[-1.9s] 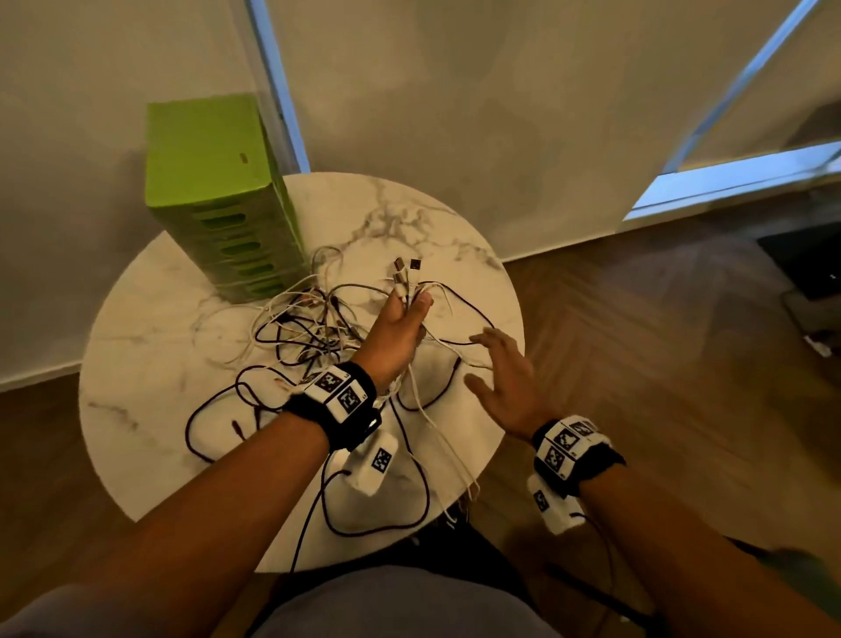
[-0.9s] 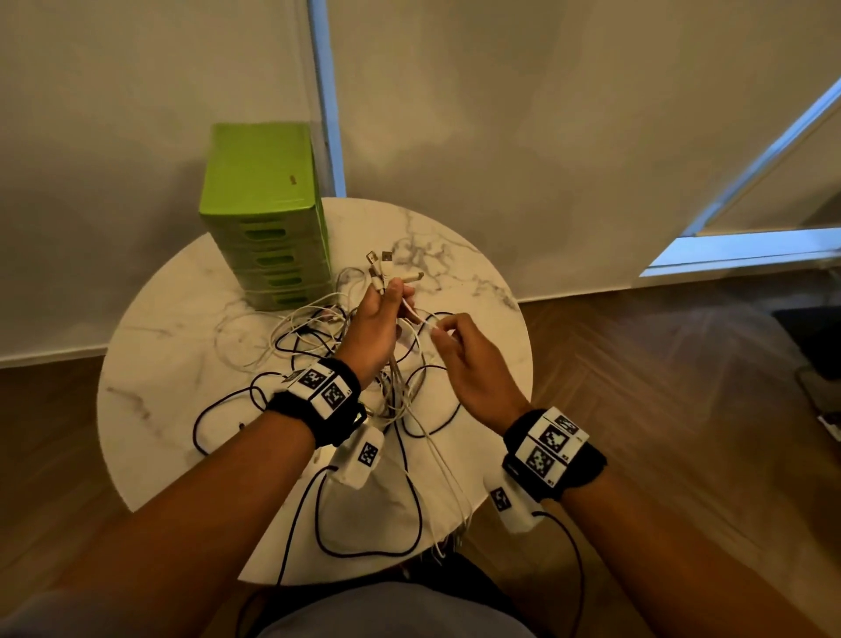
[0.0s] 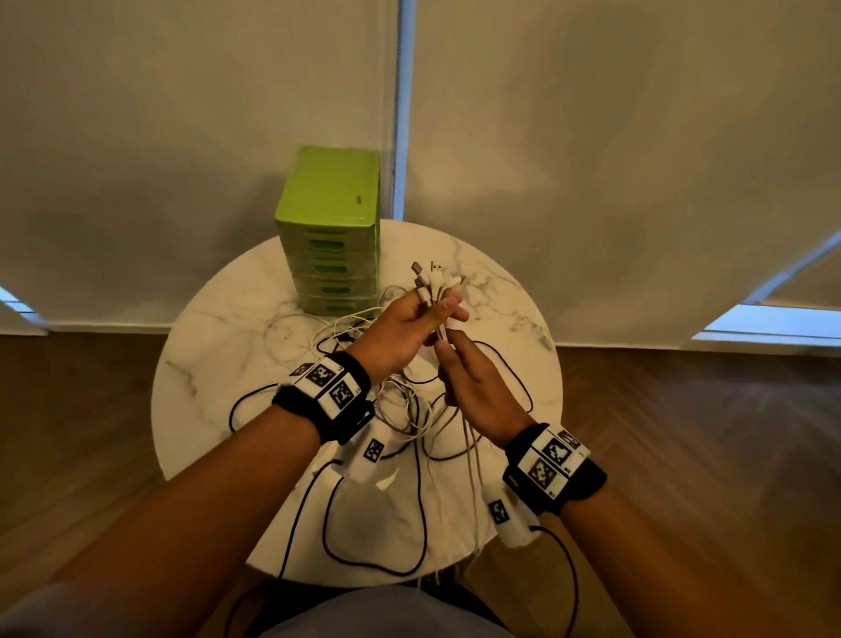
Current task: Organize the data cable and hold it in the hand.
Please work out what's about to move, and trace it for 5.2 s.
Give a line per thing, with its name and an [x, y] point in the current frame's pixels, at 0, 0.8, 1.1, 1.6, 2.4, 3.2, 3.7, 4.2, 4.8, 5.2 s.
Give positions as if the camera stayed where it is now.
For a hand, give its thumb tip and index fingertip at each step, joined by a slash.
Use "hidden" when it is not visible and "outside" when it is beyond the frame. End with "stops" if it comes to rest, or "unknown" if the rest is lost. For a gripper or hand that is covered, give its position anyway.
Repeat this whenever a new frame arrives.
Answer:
bundle of data cables: [438, 322] [417, 325] [444, 305] [395, 335] [356, 355] [352, 359] [380, 347] [398, 351] [363, 331] [331, 323]
gray data cable: hidden hidden hidden hidden hidden [404, 353] [490, 362] [423, 311] [380, 355] [397, 320]
left hand: [449, 293]/[461, 302] [420, 305]/[422, 287] [434, 286]/[445, 283] [396, 283]/[389, 317] [363, 316]/[356, 322] [363, 325]/[360, 329] [398, 318]/[382, 322] [396, 301]/[403, 325] [345, 271]/[368, 291] [335, 271]/[331, 285]
right hand: [441, 341]/[427, 347] [418, 342]/[423, 374] [444, 308]/[426, 325] [414, 394]/[445, 414] [418, 397]/[410, 421] [425, 355]/[417, 361] [503, 368]/[502, 383] [430, 336]/[427, 330] [402, 370]/[396, 406] [414, 320]/[424, 350]

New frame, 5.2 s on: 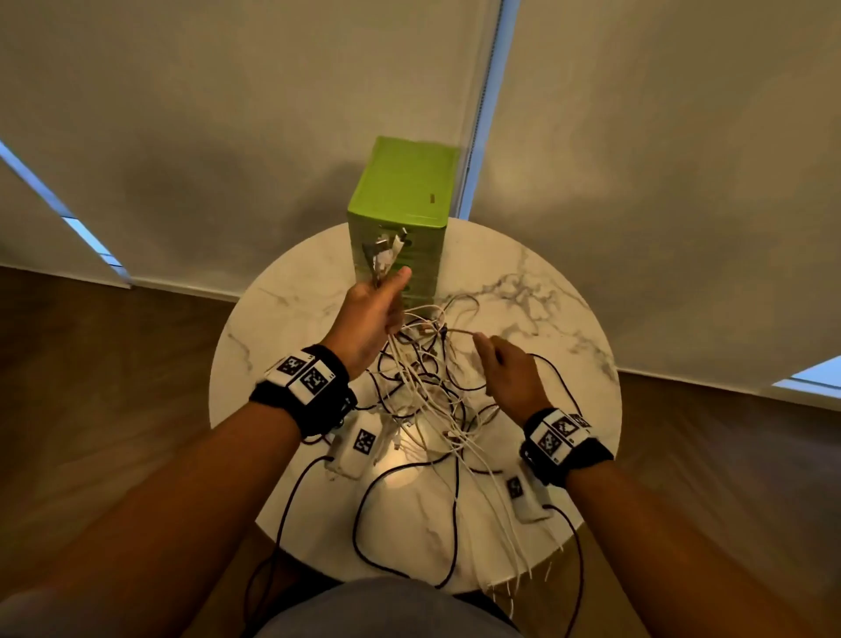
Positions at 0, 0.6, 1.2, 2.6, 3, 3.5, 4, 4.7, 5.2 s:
bundle of data cables: [393, 326] [409, 319] [405, 340] [411, 331] [371, 331] [416, 324] [525, 358] [547, 398] [561, 396]
gray data cable: [460, 332] [419, 336] [444, 300] [431, 331] [422, 330] [446, 323] [612, 332] [621, 373] [576, 412]
left hand: [404, 273]/[398, 288] [403, 267]/[409, 293] [411, 284]/[431, 310] [433, 265]/[441, 283] [380, 275]/[395, 289] [438, 255]/[441, 251] [558, 294]/[564, 316] [570, 345]/[584, 367] [582, 341]/[591, 366]
right hand: [477, 334]/[482, 366] [427, 347]/[437, 390] [457, 302]/[451, 325] [430, 350]/[434, 373] [453, 358]/[452, 371] [468, 387]/[442, 358] [640, 371]/[629, 387] [638, 438]/[623, 435] [577, 431]/[574, 410]

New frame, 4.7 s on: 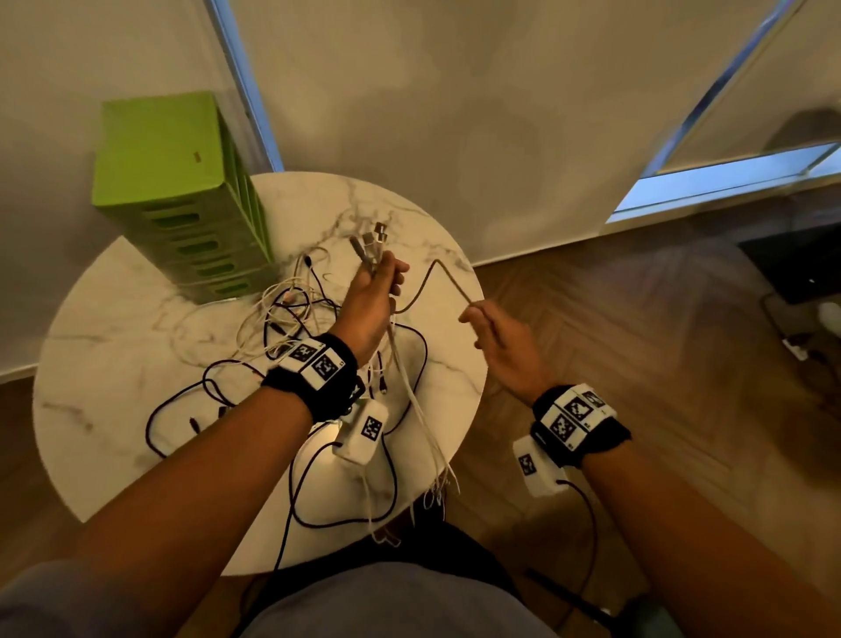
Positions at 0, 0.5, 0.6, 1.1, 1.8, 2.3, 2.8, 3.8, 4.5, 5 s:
bundle of data cables: [386, 313] [393, 305] [392, 304] [420, 292] [364, 247] [351, 290] [327, 294] [315, 307] [291, 310] [271, 343]
gray data cable: [438, 262] [414, 314] [429, 296] hidden hidden hidden hidden hidden hidden hidden
left hand: [386, 255]/[405, 270] [391, 246]/[406, 267] [387, 241]/[405, 264] [431, 233]/[438, 276] [340, 184]/[329, 206] [327, 233]/[335, 257] [334, 258]/[315, 243] [303, 279]/[317, 294] [258, 262]/[267, 279] [258, 299]/[249, 315]
right hand: [471, 311]/[463, 315] [421, 329]/[415, 312] [446, 299]/[441, 307] [424, 338]/[420, 291] [408, 312]/[431, 315] [371, 351]/[376, 330] [338, 304]/[335, 313] [328, 313]/[345, 335] [298, 291]/[309, 315] [306, 275]/[291, 276]

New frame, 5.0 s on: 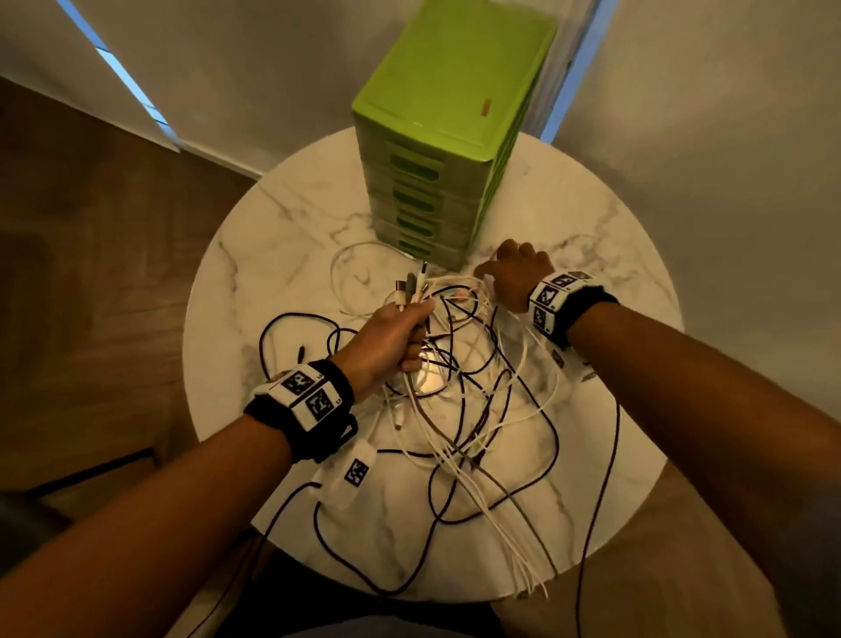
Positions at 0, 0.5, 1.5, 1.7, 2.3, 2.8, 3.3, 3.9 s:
bundle of data cables: [410, 362] [421, 360] [416, 392] [357, 345] [378, 362] [314, 295] [348, 348] [269, 275]
white cable with pink plug: [481, 279] [540, 240] [436, 437] [419, 428] [399, 329] [388, 366] [373, 292] [375, 331]
left hand: [432, 303]/[412, 319] [444, 301]/[426, 313] [409, 270]/[407, 332] [338, 199]/[347, 265] [392, 266]/[420, 320] [304, 151]/[306, 211] [376, 239]/[401, 289] [254, 123]/[256, 174]
right hand: [494, 285]/[478, 272] [551, 237]/[544, 240] [454, 447]/[454, 495] [460, 459]/[454, 500] [379, 359]/[370, 345] [450, 428]/[452, 461] [357, 302]/[345, 307] [441, 401]/[437, 424]

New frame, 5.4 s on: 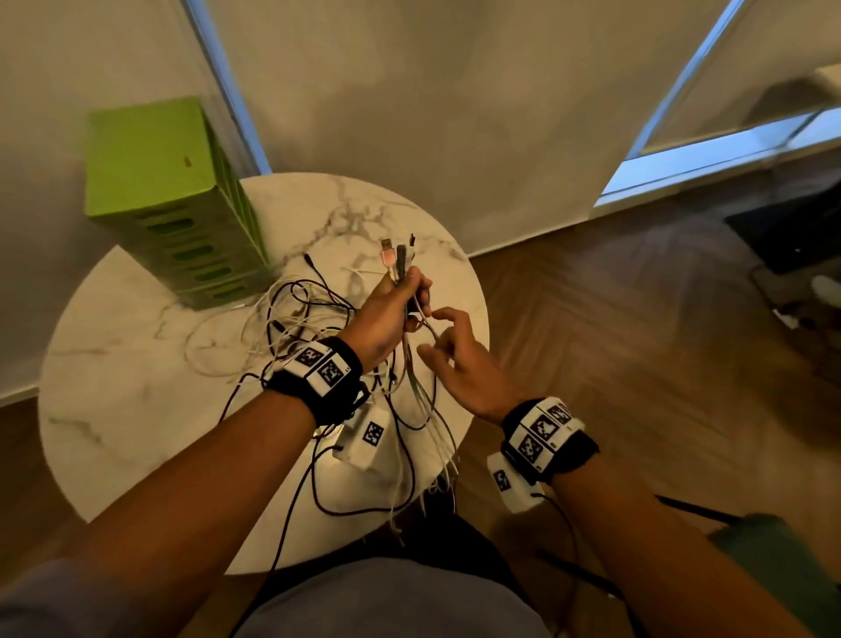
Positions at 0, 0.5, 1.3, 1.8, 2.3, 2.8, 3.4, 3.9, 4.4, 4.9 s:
bundle of data cables: [405, 329] [379, 320] [358, 309] [324, 315] [295, 276] [282, 320] [273, 341] [290, 320] [238, 311] [262, 314]
white cable with pink plug: [431, 332] [443, 358] [430, 326] hidden hidden hidden hidden hidden hidden hidden
white data cable: hidden hidden hidden hidden hidden [357, 332] [326, 289] [283, 283] [293, 322] [253, 264]
left hand: [413, 269]/[430, 287] [379, 255]/[395, 275] [352, 238]/[368, 268] [301, 232]/[301, 267] [263, 197]/[249, 204] [275, 257]/[256, 271] [247, 292]/[240, 298] [263, 254]/[268, 276] [156, 245]/[178, 262] [239, 255]/[271, 266]
right hand: [423, 346]/[429, 318] [451, 396]/[456, 336] [440, 325]/[437, 313] [364, 376]/[407, 368] [360, 391]/[355, 332] [354, 337]/[352, 327] [324, 281]/[338, 287] [287, 292]/[290, 298] [330, 325]/[356, 352] [259, 249]/[270, 273]

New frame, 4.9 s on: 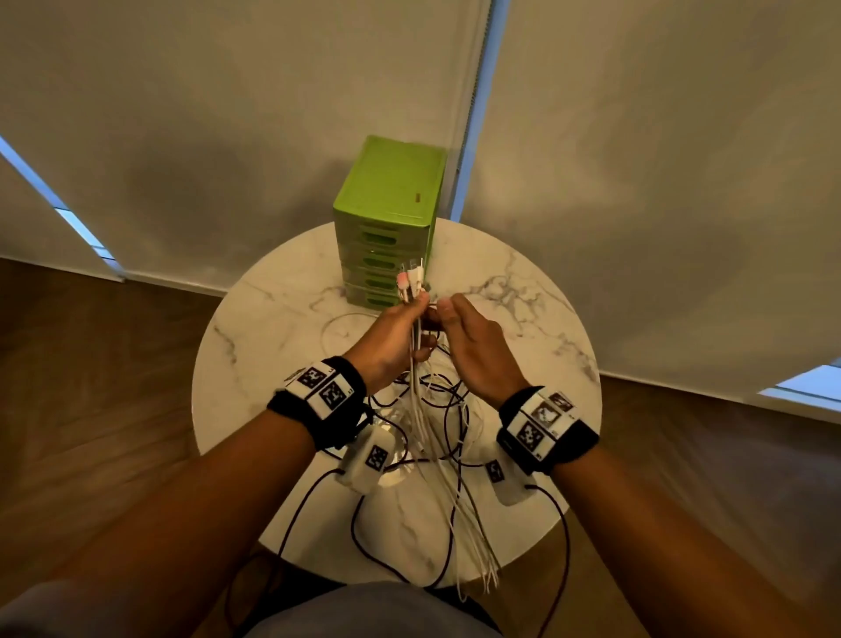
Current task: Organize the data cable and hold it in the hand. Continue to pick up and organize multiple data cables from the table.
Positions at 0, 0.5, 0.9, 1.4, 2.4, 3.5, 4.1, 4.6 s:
bundle of data cables: [415, 349] [370, 323] [407, 358] [393, 332] [446, 345] [514, 428] [502, 393] [496, 385]
white data cable: [432, 306] [417, 356] [430, 324] [424, 348] [514, 324] [538, 442] [537, 443] [604, 540]
left hand: [424, 293]/[442, 313] [366, 237]/[371, 256] [430, 285]/[445, 308] [402, 254]/[408, 279] [496, 294]/[493, 304] [564, 370]/[569, 385] [529, 343]/[535, 365] [522, 327]/[523, 358]
right hand: [446, 300]/[441, 321] [449, 397]/[455, 431] [443, 300]/[427, 321] [432, 364]/[437, 400] [488, 317]/[483, 360] [523, 450]/[527, 443] [517, 449]/[542, 397] [572, 461]/[570, 479]

